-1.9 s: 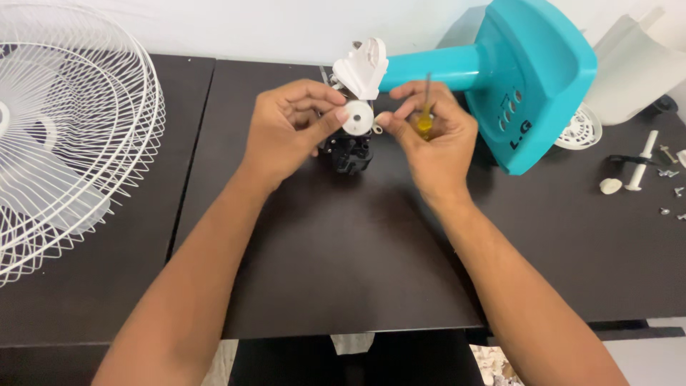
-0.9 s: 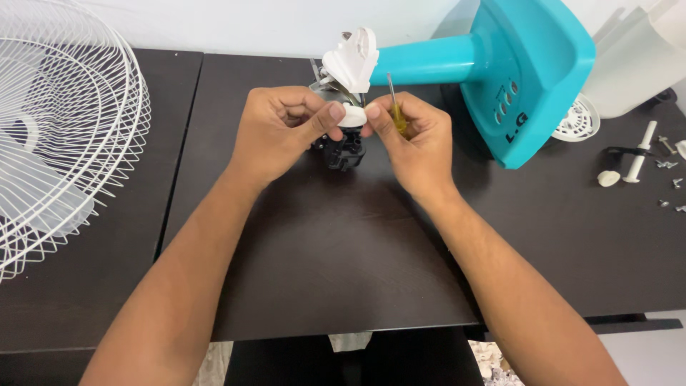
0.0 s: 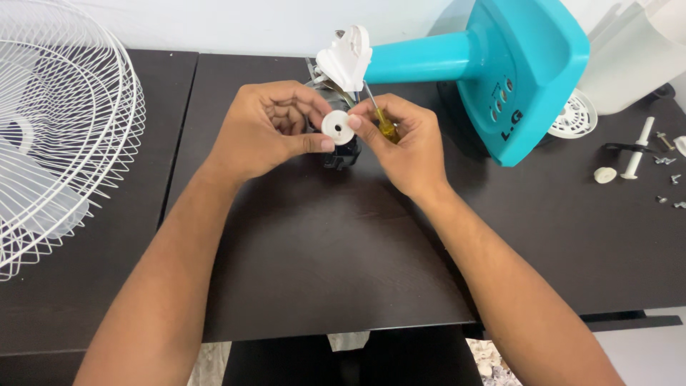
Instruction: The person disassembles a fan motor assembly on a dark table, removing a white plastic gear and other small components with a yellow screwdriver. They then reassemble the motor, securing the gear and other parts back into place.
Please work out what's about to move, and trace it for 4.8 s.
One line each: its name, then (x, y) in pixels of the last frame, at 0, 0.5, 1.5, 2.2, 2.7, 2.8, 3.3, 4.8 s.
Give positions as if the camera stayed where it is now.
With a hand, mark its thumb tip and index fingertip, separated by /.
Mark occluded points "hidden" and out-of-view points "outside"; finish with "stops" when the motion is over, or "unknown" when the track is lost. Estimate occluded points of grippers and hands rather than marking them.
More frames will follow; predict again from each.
yellow screwdriver: (384, 122) (378, 128) (371, 130) (375, 129) (367, 149) (371, 149) (385, 130) (375, 126)
left hand: (334, 145)/(331, 114) (333, 153)/(328, 124) (330, 142)/(320, 127) (324, 124)/(319, 121) (329, 154)/(325, 129) (329, 160)/(326, 130) (325, 130)/(329, 103) (326, 129)/(326, 125)
right hand: (350, 121)/(351, 117) (350, 122)/(354, 121) (345, 128)/(345, 124) (337, 141)/(348, 123) (340, 152)/(337, 137) (340, 152)/(337, 138) (344, 127)/(349, 112) (345, 128)/(348, 125)

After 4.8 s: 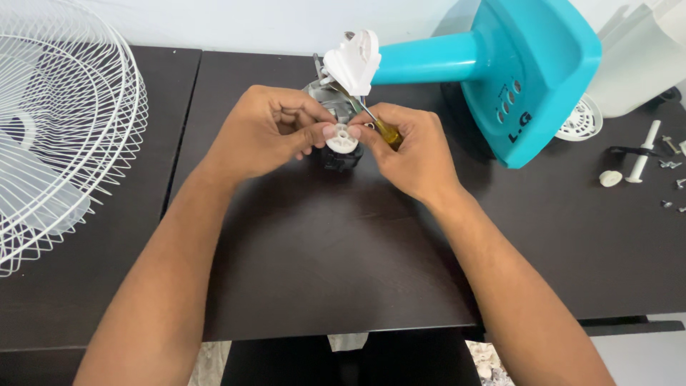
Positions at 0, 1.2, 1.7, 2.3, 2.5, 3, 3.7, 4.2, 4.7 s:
white plastic gear: (342, 138) (343, 135) (341, 135) (340, 143) (339, 142) (345, 138) (345, 131) (347, 127) (350, 125)
yellow screwdriver: (383, 128) (380, 129) (380, 135) (379, 135) (386, 132) (388, 137) (390, 130) (402, 127) (390, 133)
teal fan stand: (514, 73) (514, 73) (514, 73) (514, 73) (514, 73) (507, 74) (504, 76) (501, 78) (499, 79)
left hand: (333, 130)/(333, 126) (337, 138)/(327, 128) (335, 140)/(326, 132) (334, 152)/(325, 138) (334, 150)/(330, 132) (335, 154)/(335, 125) (338, 145)/(334, 126) (341, 140)/(336, 123) (338, 131)/(338, 114)
right hand: (352, 129)/(355, 126) (353, 130)/(352, 120) (347, 150)/(349, 126) (350, 153)/(348, 130) (359, 139)/(353, 128) (363, 142)/(356, 120) (354, 144)/(360, 108) (357, 142)/(367, 118) (349, 146)/(363, 125)

